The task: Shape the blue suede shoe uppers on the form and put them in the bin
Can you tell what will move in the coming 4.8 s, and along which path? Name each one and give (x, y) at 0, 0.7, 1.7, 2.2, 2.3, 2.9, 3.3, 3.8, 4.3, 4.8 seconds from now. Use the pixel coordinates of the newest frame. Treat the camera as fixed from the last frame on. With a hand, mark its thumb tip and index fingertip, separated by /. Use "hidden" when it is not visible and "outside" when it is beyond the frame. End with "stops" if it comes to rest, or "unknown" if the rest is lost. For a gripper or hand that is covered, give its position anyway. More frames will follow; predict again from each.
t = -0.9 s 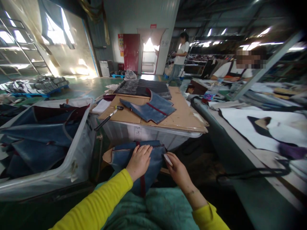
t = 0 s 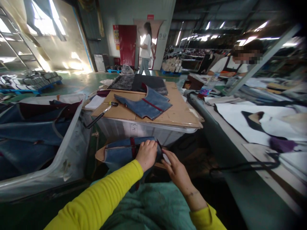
small white seam tool: (166, 158) (155, 142) (135, 149) (134, 148) (134, 148) (142, 145) (148, 144) hidden hidden hidden
left hand: (156, 149)/(158, 144) (151, 150)/(153, 144) (125, 160)/(128, 149) (127, 155)/(129, 150) (129, 153)/(131, 149) (130, 154)/(132, 148) (132, 152)/(134, 146) (131, 154)/(133, 147) (128, 156)/(131, 148) (117, 156)/(121, 149)
right hand: (163, 160)/(161, 150) (158, 148)/(153, 143) (139, 153)/(134, 147) (137, 149)/(132, 148) (136, 149)/(131, 148) (136, 151)/(130, 143) (154, 149)/(147, 142) (138, 150)/(133, 147) (144, 152)/(138, 150) (127, 154)/(120, 148)

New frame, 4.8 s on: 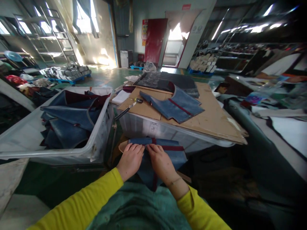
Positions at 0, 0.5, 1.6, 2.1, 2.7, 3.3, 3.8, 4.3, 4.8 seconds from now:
blue suede shoe upper with maroon stripe: (153, 161) (153, 158) (148, 160) (155, 158) (158, 161) (160, 161) (161, 164) (163, 161) (164, 164)
black-headed mallet: (128, 109) (128, 109) (128, 109) (129, 107) (122, 145) (137, 138) (142, 160) (156, 145) (159, 148)
small white seam tool: hidden hidden hidden (163, 148) (165, 155) (169, 159) (170, 162) (172, 160) (173, 162)
left hand: (143, 154)/(146, 148) (126, 153)/(128, 148) (134, 154)/(136, 146) (129, 114)/(129, 111) (115, 154)/(116, 151) (128, 155)/(130, 156) (136, 164)/(137, 165) (151, 159)/(150, 160) (154, 150)/(151, 150)
right hand: (152, 154)/(145, 146) (133, 153)/(128, 147) (150, 152)/(143, 145) (167, 156)/(163, 147) (170, 163)/(166, 153) (174, 168)/(169, 157) (176, 170)/(170, 158) stops

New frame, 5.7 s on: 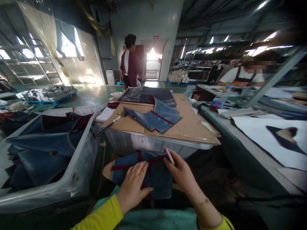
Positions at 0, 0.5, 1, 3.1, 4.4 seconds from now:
blue suede shoe upper with maroon stripe: (146, 174) (119, 180) (45, 136) (44, 147) (44, 147)
blue suede shoe upper with maroon stripe: (157, 117) (157, 117) (156, 116) (114, 140) (141, 167)
small white seam tool: (169, 156) (146, 160) (158, 129) (161, 122) (176, 159)
left hand: (152, 190)/(150, 165) (81, 162)/(88, 155) (52, 105)/(46, 93) (63, 155)/(70, 148) (162, 173)/(166, 164)
right hand: (165, 159)/(163, 149) (140, 165)/(133, 149) (157, 132)/(158, 131) (148, 129)/(154, 130) (171, 163)/(169, 160)

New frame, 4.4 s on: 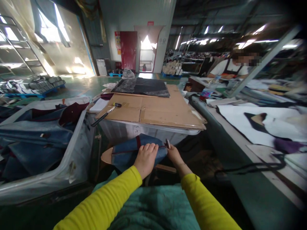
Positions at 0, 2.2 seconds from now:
small white seam tool: (168, 144) (171, 152)
left hand: (155, 154)/(159, 147) (165, 153)/(166, 147)
right hand: (163, 147)/(161, 145) (173, 155)/(169, 152)

